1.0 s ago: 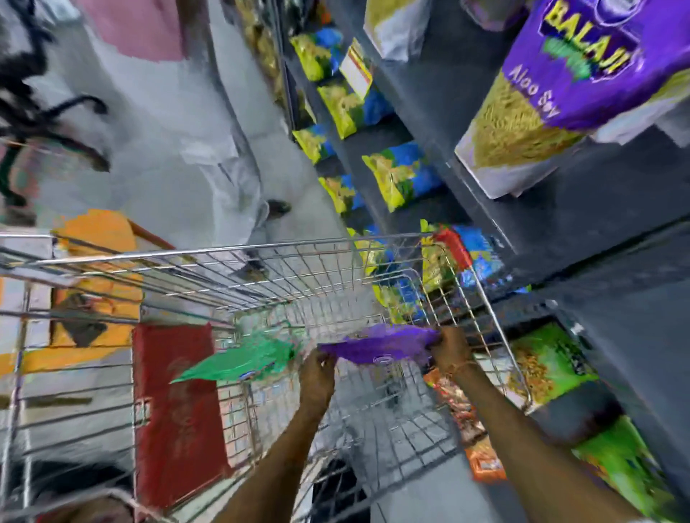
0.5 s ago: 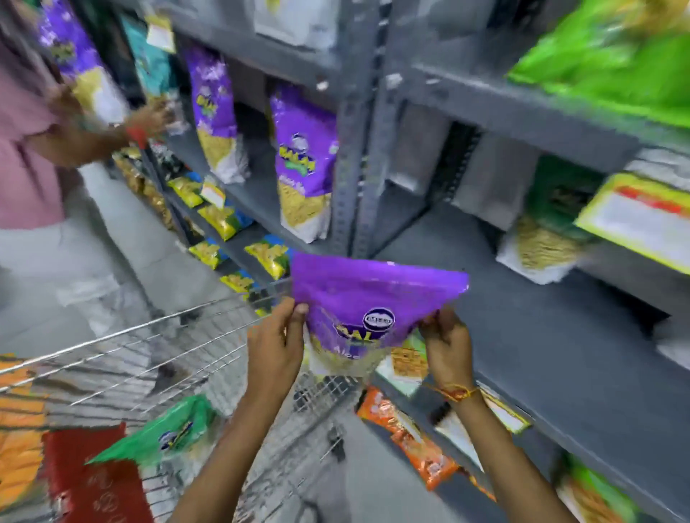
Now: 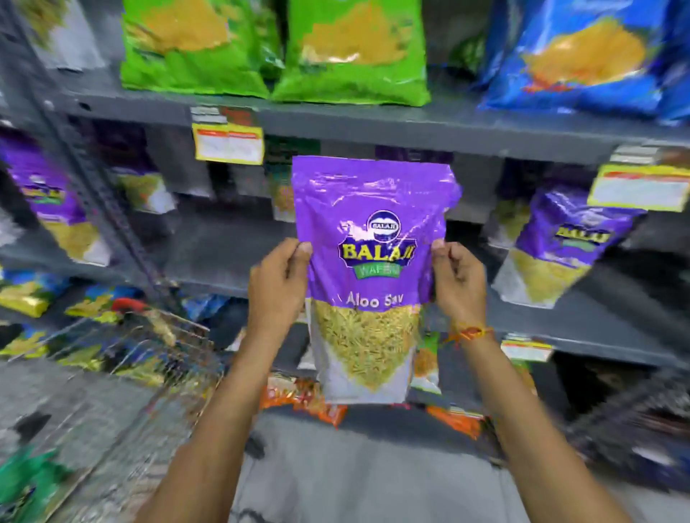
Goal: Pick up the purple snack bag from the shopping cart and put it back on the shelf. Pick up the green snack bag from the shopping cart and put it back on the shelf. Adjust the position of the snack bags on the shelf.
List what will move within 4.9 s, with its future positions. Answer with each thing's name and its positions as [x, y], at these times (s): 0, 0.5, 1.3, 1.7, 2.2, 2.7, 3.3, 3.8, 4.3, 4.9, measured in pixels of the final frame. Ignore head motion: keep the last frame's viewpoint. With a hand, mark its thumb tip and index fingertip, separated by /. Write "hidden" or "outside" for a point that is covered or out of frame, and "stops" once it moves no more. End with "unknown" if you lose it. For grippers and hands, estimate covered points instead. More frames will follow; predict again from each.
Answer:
purple Balaji Aloo Sev bag: [370, 278] [442, 300] [417, 211] [408, 198] stops
green Balaji Ratlami Sev bag: [27, 487] [27, 487] [27, 487] [27, 487] [27, 487] outside [10, 365] [267, 286] [364, 305] [293, 215]
left hand: [306, 244]/[306, 270] [370, 269]/[358, 291] [380, 193]/[382, 204] [340, 242]/[337, 240] [46, 384]/[51, 383] outside outside [192, 230]/[203, 258] [302, 226]/[303, 246] [252, 185]/[255, 186]
right hand: [434, 241]/[430, 266] [487, 271]/[470, 291] [459, 209]/[453, 212] [428, 260]/[428, 260] [161, 315]/[164, 318] [45, 452]/[59, 448] [81, 346]/[70, 348] [326, 249]/[323, 263] [441, 265]/[437, 288] [336, 199]/[333, 208]

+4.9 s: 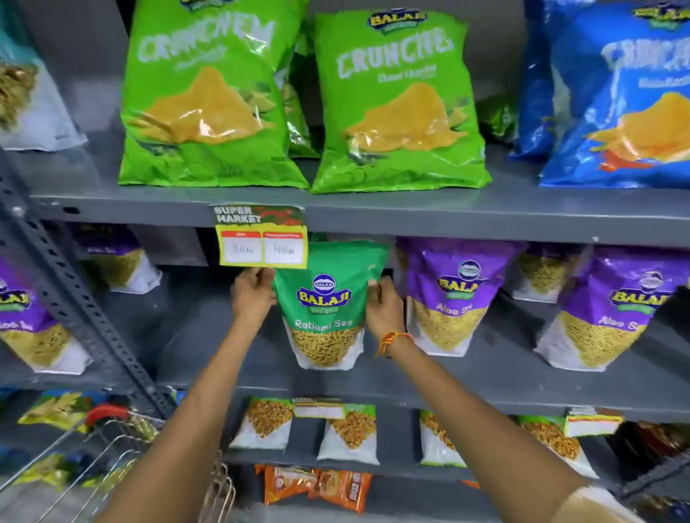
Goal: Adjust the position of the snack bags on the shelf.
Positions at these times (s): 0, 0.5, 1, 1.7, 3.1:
green Balaji Ratlami Sev bag: [326, 305] [269, 290] [279, 291] [284, 296] [301, 291]
left hand: [271, 272]/[276, 273] [235, 261]/[235, 265] [266, 305]/[252, 287] [271, 321]/[258, 296] [420, 340]/[409, 315]
right hand: [373, 281]/[368, 291] [326, 291]/[319, 297] [445, 326]/[497, 313] [440, 330]/[459, 306] [595, 341]/[610, 321]

